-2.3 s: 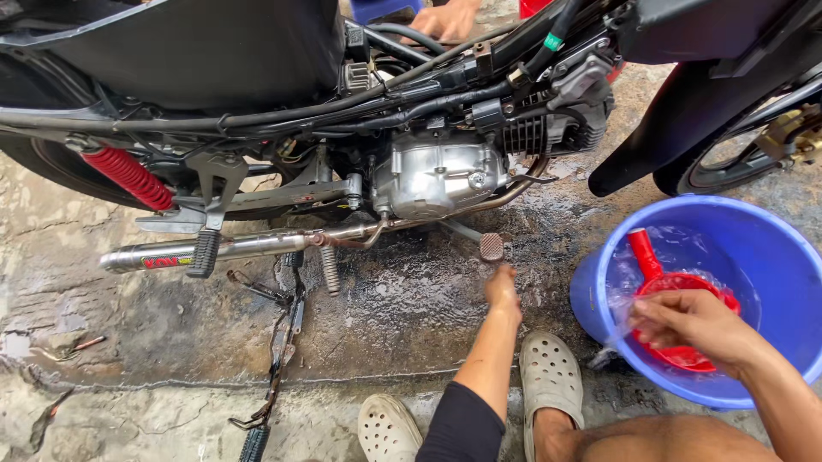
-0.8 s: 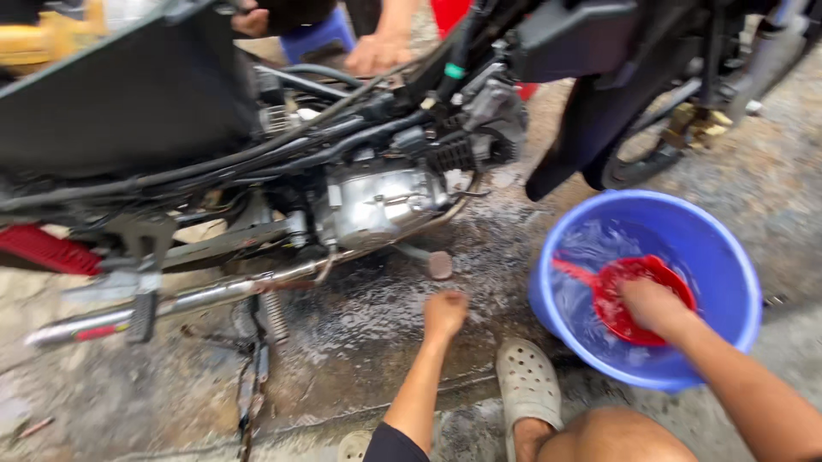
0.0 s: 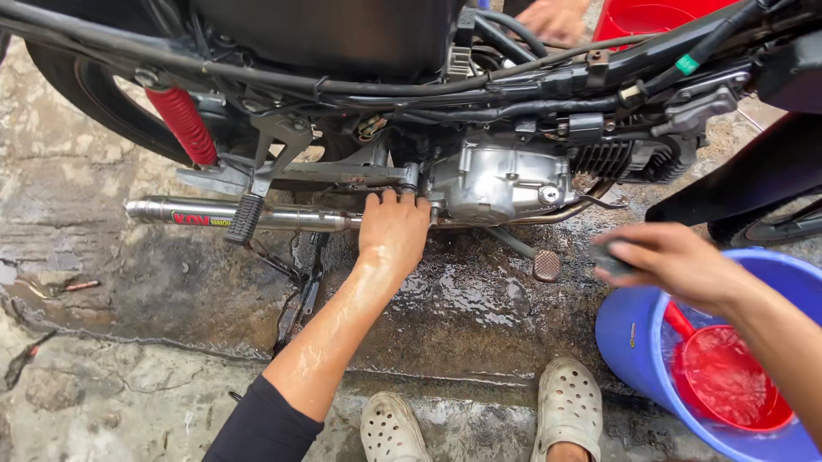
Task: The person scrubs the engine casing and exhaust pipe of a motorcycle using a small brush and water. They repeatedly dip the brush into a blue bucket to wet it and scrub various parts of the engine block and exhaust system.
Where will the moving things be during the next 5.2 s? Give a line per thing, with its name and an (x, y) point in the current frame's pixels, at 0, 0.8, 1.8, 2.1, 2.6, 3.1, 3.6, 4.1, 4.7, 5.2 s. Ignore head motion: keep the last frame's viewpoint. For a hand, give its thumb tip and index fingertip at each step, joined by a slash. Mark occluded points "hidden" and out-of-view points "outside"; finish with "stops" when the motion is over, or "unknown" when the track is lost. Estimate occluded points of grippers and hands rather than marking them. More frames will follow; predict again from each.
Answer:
small dark grey scrubbing pad: (611, 258) (464, 201) (453, 194) (456, 195) (443, 200) (450, 194) (450, 198) (437, 201) (440, 206) (447, 198)
left hand: (409, 228)/(417, 208) (391, 238)/(387, 228) stops
right hand: (613, 250)/(592, 241) (463, 218)/(462, 212) (464, 205)/(464, 203) (476, 204)/(475, 201) (447, 210)/(446, 210) (449, 198)/(453, 197) (456, 209)/(458, 209) (440, 202)/(444, 199) (445, 210)/(445, 207) (450, 206)/(449, 204)

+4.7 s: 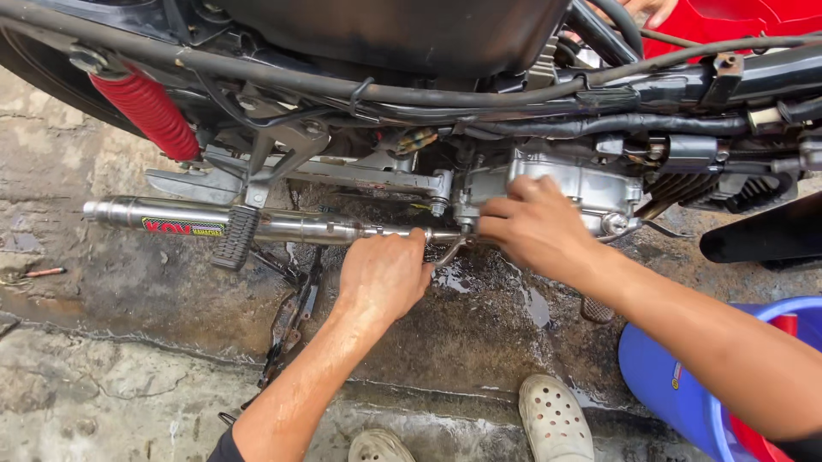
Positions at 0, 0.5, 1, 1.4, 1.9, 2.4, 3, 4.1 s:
small dark grey scrubbing pad: (480, 230) (491, 221) (494, 219) (481, 221) (496, 225) (516, 220) (490, 229) (491, 220)
left hand: (423, 272)/(411, 245) (427, 275)/(411, 250) (426, 271)/(411, 249) (430, 272)/(411, 254) (429, 272)/(409, 262) (428, 262)/(405, 270) (425, 273)/(408, 261) (422, 272)/(408, 263)
right hand: (487, 235)/(486, 231) (495, 232)/(493, 229) (502, 234)/(502, 229) (486, 230)/(480, 225) (509, 236)/(507, 238) (517, 235)/(522, 228) (490, 243)/(495, 234) (490, 221)/(492, 215)

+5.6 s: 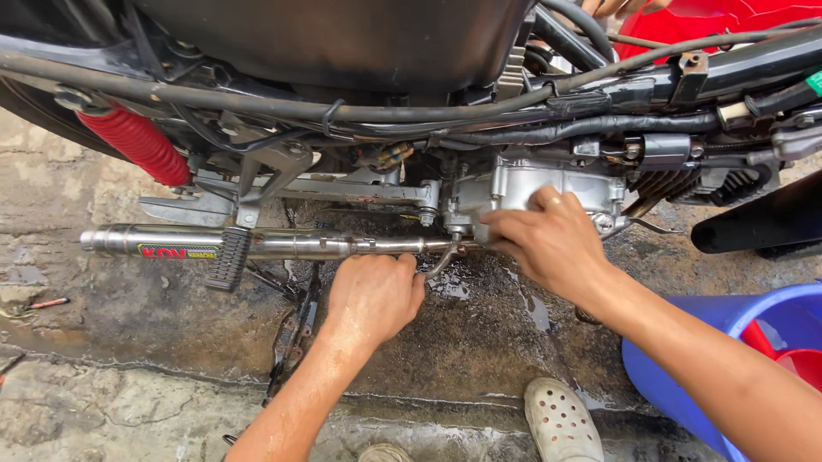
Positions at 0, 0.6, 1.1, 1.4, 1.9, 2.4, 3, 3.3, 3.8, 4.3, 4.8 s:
small dark grey scrubbing pad: (485, 231) (481, 228) (571, 243) (760, 421) (752, 420) (547, 229) (539, 229) (551, 225) (532, 234) (513, 235) (479, 232)
left hand: (416, 284)/(400, 279) (418, 287)/(400, 278) (421, 277)/(399, 268) (485, 280)/(460, 270) (539, 302)/(530, 245) (538, 276)/(566, 255) (495, 296)/(525, 256) (496, 361)/(519, 311) (450, 285)/(439, 243) (414, 286)/(397, 259) (426, 280)/(407, 264)
right hand: (493, 244)/(495, 238) (479, 229)/(488, 223) (577, 252)/(573, 242) (759, 421)/(734, 408) (756, 435)/(745, 436) (537, 241)/(522, 218) (541, 233)/(542, 218) (543, 233)/(539, 220) (527, 241)/(521, 228) (516, 246)/(514, 238) (490, 241)/(481, 235)

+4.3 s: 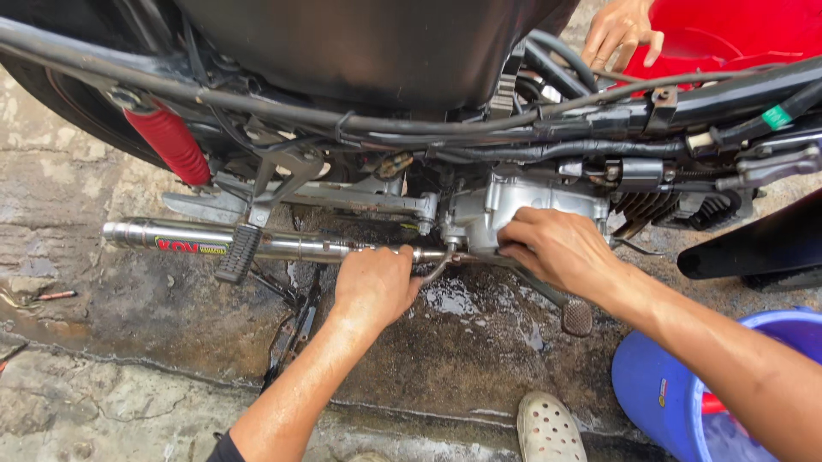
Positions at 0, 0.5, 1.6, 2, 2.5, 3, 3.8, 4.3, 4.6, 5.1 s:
small dark grey scrubbing pad: (506, 243) (475, 239) (475, 245) (475, 240) (501, 236) (476, 238) (481, 235) (499, 253) (519, 249) (468, 252)
left hand: (412, 286)/(398, 260) (423, 281)/(406, 265) (421, 284)/(409, 261) (419, 282)/(408, 261) (417, 287)/(409, 265) (420, 283)/(410, 263) (429, 292)/(408, 268) (422, 282)/(407, 263) (418, 274)/(408, 265) (416, 279)/(407, 266)
right hand: (509, 253)/(507, 246) (485, 248)/(477, 242) (483, 254)/(476, 249) (479, 246)/(478, 240) (506, 245)/(506, 234) (481, 249)/(481, 244) (490, 248)/(482, 248) (517, 261)/(498, 259) (534, 256)/(515, 252) (482, 263)/(478, 263)

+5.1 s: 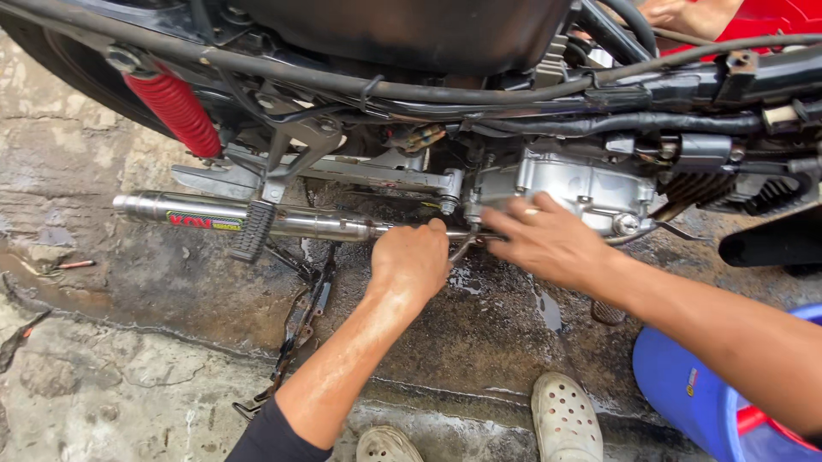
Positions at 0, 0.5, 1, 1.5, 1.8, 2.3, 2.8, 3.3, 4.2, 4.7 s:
right hand: (508, 247)/(503, 247) (524, 244)/(514, 245) (552, 241)/(547, 240) (502, 240)/(501, 241) (510, 255)/(510, 252) (524, 247)/(514, 246) (574, 239)/(573, 232) (525, 249)/(476, 242) (594, 238)/(506, 219) (521, 250)/(499, 235)

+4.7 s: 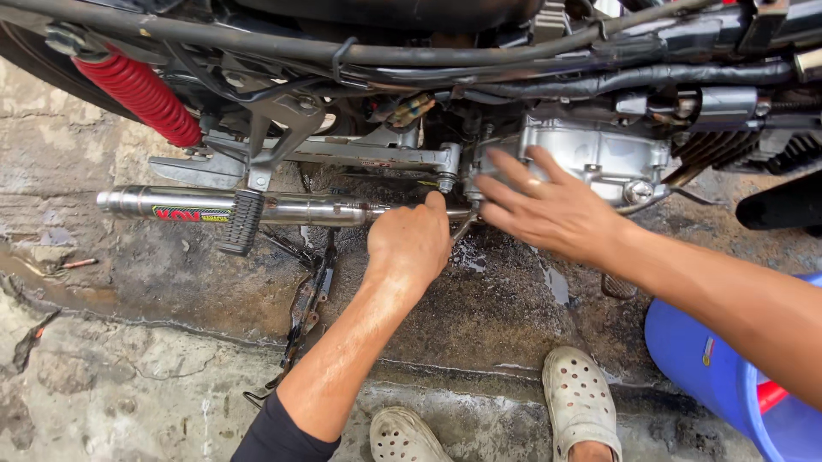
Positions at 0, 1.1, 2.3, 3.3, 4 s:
left hand: (442, 239)/(427, 221) (440, 237)/(427, 221) (431, 233)/(426, 227) stops
right hand: (525, 224)/(501, 210) (523, 224)/(501, 215) (550, 221)/(514, 208) (525, 218)/(455, 194) (514, 212)/(477, 201)

